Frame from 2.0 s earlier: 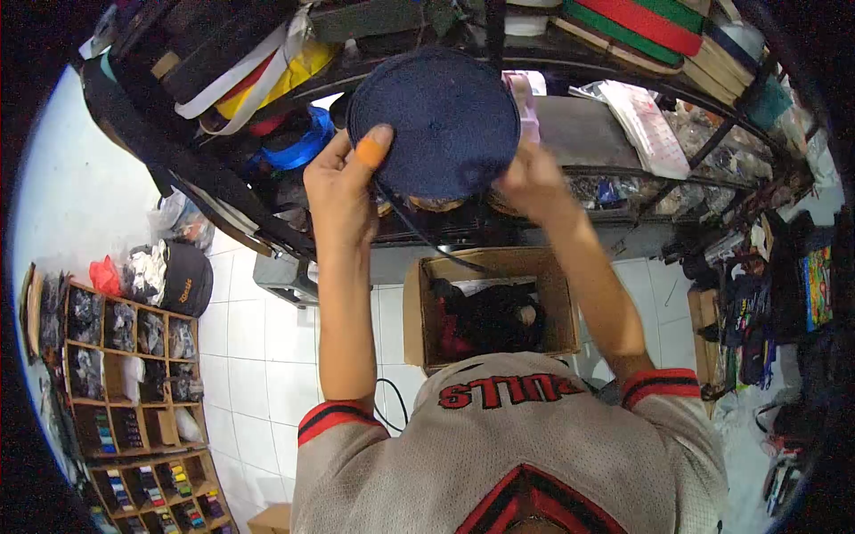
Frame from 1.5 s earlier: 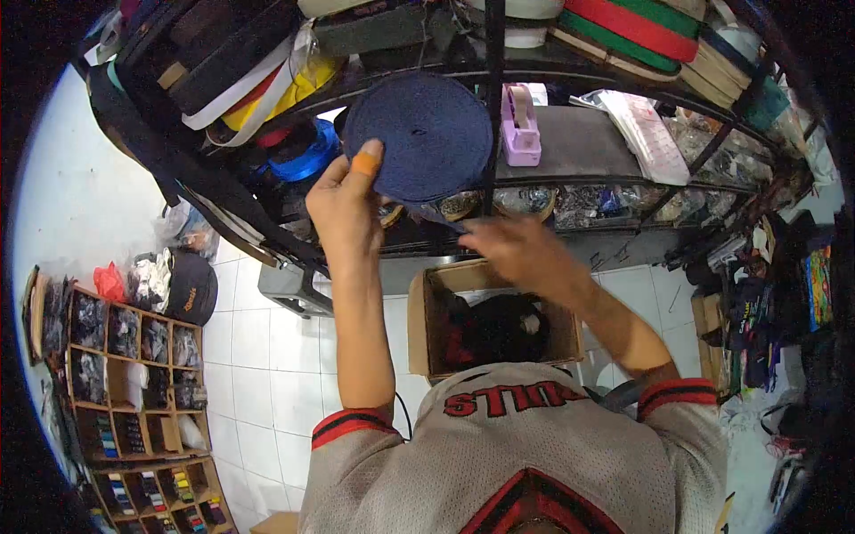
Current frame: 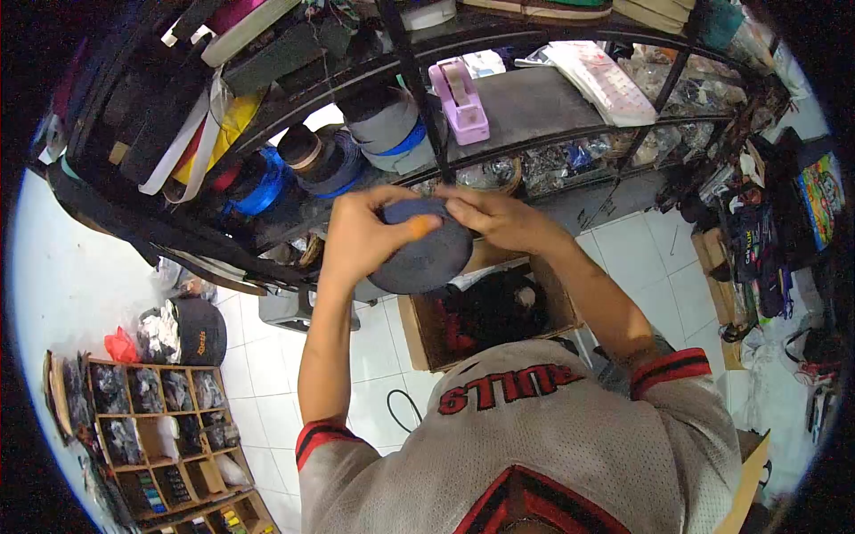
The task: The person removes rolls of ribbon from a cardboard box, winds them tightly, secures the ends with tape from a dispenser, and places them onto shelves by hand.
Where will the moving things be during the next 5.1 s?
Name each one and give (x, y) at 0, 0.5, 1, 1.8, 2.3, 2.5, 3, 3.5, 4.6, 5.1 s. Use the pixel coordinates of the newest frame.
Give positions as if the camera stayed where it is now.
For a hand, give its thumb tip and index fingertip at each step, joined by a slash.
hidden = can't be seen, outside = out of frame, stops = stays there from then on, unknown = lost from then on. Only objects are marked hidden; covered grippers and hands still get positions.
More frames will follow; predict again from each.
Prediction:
large navy webbing roll: (418, 246) (430, 239) (432, 241) (406, 253) (415, 261) (416, 261) (423, 267) (422, 261) (413, 249) (409, 258)
piece of clear tape: hidden hidden hidden hidden hidden hidden (462, 98) (466, 111) (422, 203) (426, 230)
left hand: (432, 226)/(414, 205) (421, 207)/(414, 174) (400, 204)/(405, 197) (379, 245)/(375, 230) (395, 252)/(390, 234) (398, 252)/(392, 234) (404, 258)/(399, 239) (405, 249)/(400, 233) (397, 251)/(389, 222) (396, 259)/(388, 234)
right hand: (444, 207)/(433, 193) (446, 223)/(443, 187) (480, 131)/(470, 132) (450, 94)/(456, 99) (460, 80)/(455, 85) (455, 86)/(454, 93) (462, 102)/(463, 112) (465, 114)/(468, 125) (436, 209)/(449, 218) (430, 242)/(453, 240)

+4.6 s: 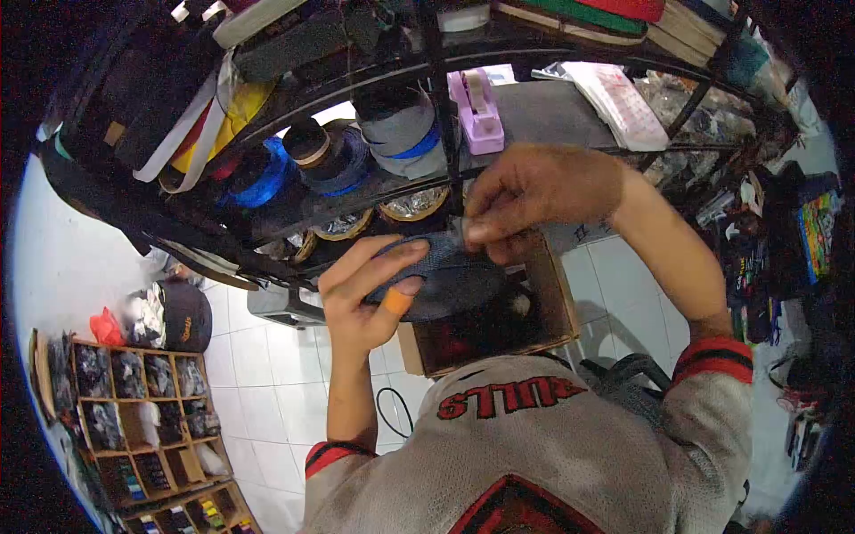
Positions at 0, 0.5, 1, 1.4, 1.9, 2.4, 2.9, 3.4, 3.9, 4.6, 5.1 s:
large navy webbing roll: (438, 276) (432, 285) (455, 296) (469, 300) (465, 316) (433, 301) (391, 273) (398, 256) (325, 270) (205, 246) (164, 240)
piece of clear tape: (456, 231) (453, 257) (472, 270) (479, 270) hidden hidden hidden hidden hidden hidden hidden
left hand: (421, 277)/(414, 245) (418, 285)/(412, 257) (442, 304)/(431, 274) (444, 306)/(423, 263) (420, 315)/(403, 272) (388, 269)/(384, 243) (339, 240)/(342, 221) (346, 225)/(355, 211) (282, 268)/(301, 258) (193, 267)/(198, 256) (151, 283)/(155, 260)
right hand: (473, 242)/(480, 248) (459, 272)/(478, 268) (482, 299)/(511, 281) (487, 298)/(527, 276) (486, 312)/(461, 279) (462, 317)/(427, 253) (424, 268)/(400, 205) (447, 316)/(426, 179) (340, 315)/(343, 218) (237, 240)/(237, 255) (186, 248)/(194, 229)

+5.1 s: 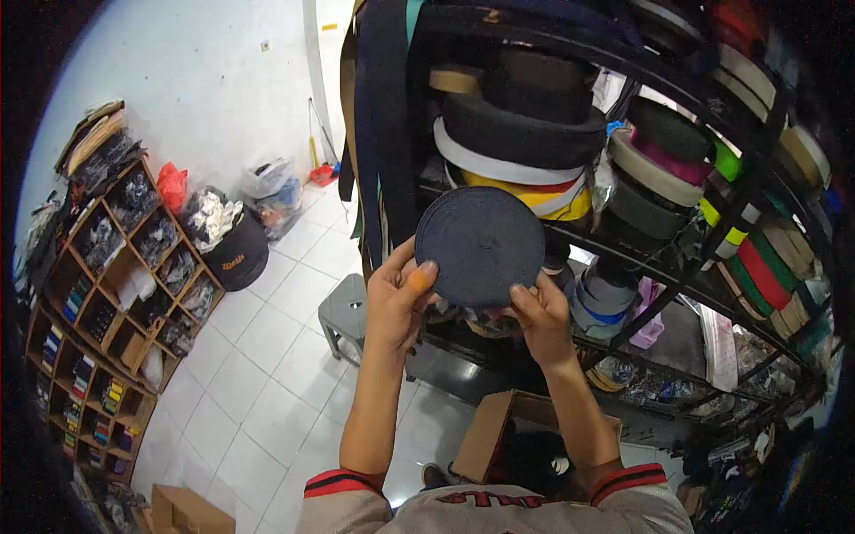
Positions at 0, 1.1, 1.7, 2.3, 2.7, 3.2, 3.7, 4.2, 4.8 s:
large navy webbing roll: (480, 246) (431, 70) (553, 138) (510, 138) (458, 88) (454, 76) (443, 74) (411, 60) hidden
left hand: (431, 264)/(426, 240) (435, 62)/(384, 45) (433, 76)/(358, 39) (395, 77)/(351, 26) (382, 79)/(349, 21) (376, 72)/(350, 18) (377, 73)/(349, 20) (379, 76)/(349, 19) (383, 76)/(349, 22)
right hand: (519, 283)/(508, 265) (467, 81)/(452, 92) (572, 173)/(588, 166) (548, 158)/(549, 157) (461, 86)/(498, 90) (444, 81)/(485, 81) (440, 77)/(474, 88) (434, 48)/(430, 62) (424, 55)/(429, 60)

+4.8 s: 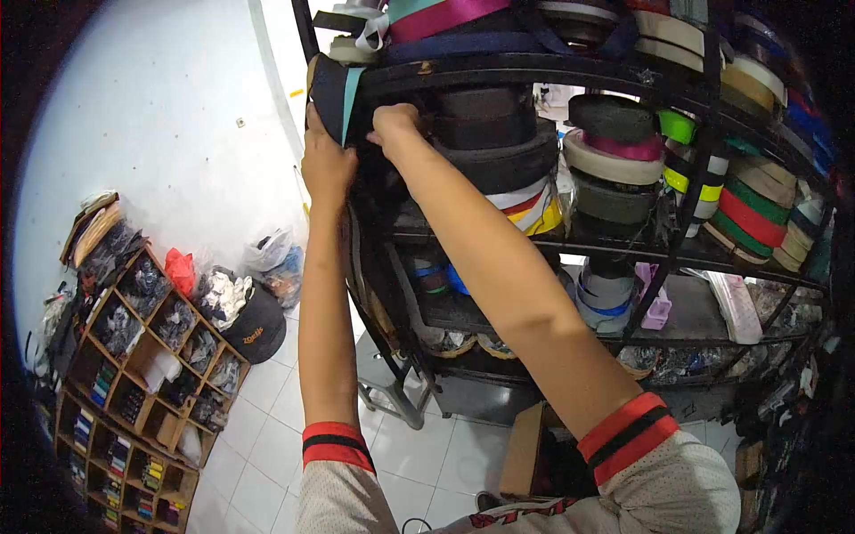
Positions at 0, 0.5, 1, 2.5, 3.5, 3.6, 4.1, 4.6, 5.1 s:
small white ribbon roll: hidden hidden hidden (604, 460) (654, 411) (655, 413) (650, 406) (654, 347) (678, 360)
left hand: (348, 145)/(306, 104) (372, 156)/(327, 130) (377, 167)/(335, 144) (570, 482)/(569, 477) (658, 416)/(657, 394) (654, 419)/(657, 395) (649, 414)/(648, 391) (653, 348)/(642, 329) (676, 366)/(669, 336)
right hand: (378, 116)/(385, 119) (379, 131)/(409, 118) (376, 130)/(384, 134) (607, 451)/(609, 451) (672, 413)/(671, 390) (679, 412)/(676, 390) (712, 362)/(711, 344) (659, 396)/(657, 382) (675, 374)/(683, 348)

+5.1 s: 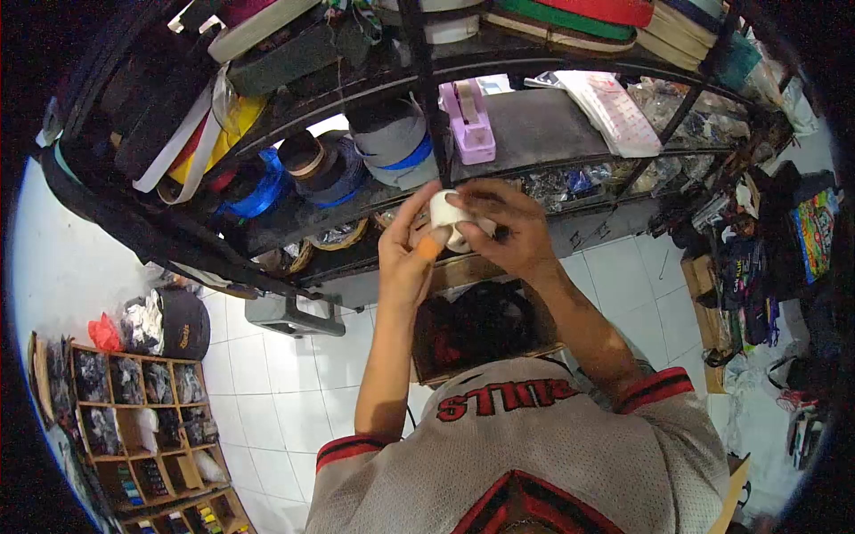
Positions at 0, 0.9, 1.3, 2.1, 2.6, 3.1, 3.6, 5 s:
small white ribbon roll: (452, 219) (464, 243) (434, 221) (442, 201) (438, 205) (454, 224) (404, 216) hidden
left hand: (446, 231)/(433, 187) (468, 246)/(459, 216) (426, 220)/(429, 210) (433, 200)/(443, 192) (421, 189)/(438, 191) (449, 208)/(448, 199) (381, 216)/(396, 214) (332, 281)/(326, 272)
right hand: (459, 239)/(454, 199) (470, 261)/(449, 219) (446, 245)/(451, 201) (442, 234)/(458, 179) (457, 231)/(454, 177) (460, 242)/(470, 166) (396, 240)/(402, 196) (324, 144)/(335, 139)

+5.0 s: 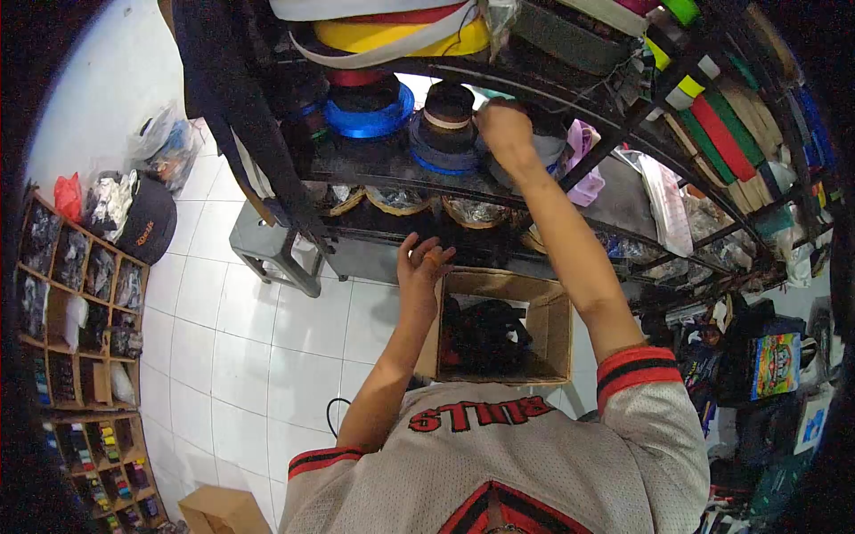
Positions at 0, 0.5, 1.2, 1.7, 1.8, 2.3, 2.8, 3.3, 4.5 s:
small blue ribbon roll: hidden hidden hidden hidden hidden hidden (511, 324) (583, 289) (577, 369)
small black ribbon roll: hidden hidden hidden hidden hidden hidden (519, 310) (594, 297) (658, 246)
left hand: (435, 250)/(416, 236) (438, 251)/(427, 238) (462, 348)/(458, 328) (459, 352)/(450, 328) (458, 351)/(449, 328) (455, 350)/(447, 327) (470, 333)/(461, 319) (577, 299)/(571, 279) (661, 252)/(645, 214)
right hand: (481, 114)/(490, 115) (503, 141)/(511, 145) (518, 349)/(523, 345) (490, 348)/(500, 328) (489, 349)/(499, 327) (489, 359)/(497, 334) (518, 326)/(526, 305) (587, 306)/(597, 260) (598, 299)/(594, 257)

